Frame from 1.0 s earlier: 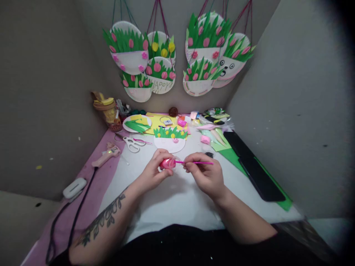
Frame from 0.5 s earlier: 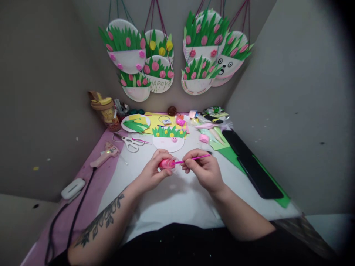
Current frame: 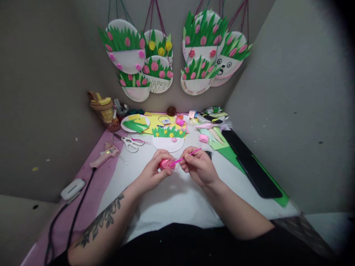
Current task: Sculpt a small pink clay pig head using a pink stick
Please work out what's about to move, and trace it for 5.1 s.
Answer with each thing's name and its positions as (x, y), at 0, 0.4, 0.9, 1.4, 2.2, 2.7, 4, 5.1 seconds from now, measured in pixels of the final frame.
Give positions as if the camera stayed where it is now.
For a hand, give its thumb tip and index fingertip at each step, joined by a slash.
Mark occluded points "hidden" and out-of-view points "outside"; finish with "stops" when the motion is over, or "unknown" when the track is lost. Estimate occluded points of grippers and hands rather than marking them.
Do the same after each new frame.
small bag of hot pink clay: (167, 165) (167, 164) (168, 164) (158, 156) (163, 162) (168, 163) (168, 166) (170, 167)
pink sculpting stick: (186, 156) (188, 155) (188, 155) (191, 144) (157, 149) (160, 153) (162, 154) (164, 154)
left hand: (172, 172)/(174, 162) (172, 171)/(174, 161) (174, 171)/(175, 161) (169, 160)/(165, 155) (168, 164)/(163, 142) (167, 159)/(167, 154) (167, 159)/(167, 163) (168, 160)/(170, 163)
right hand: (184, 154)/(185, 157) (186, 153)/(186, 156) (188, 153)/(189, 155) (192, 144)/(192, 144) (167, 172)/(165, 168) (176, 161)/(174, 164) (173, 160)/(172, 163) (172, 160)/(172, 165)

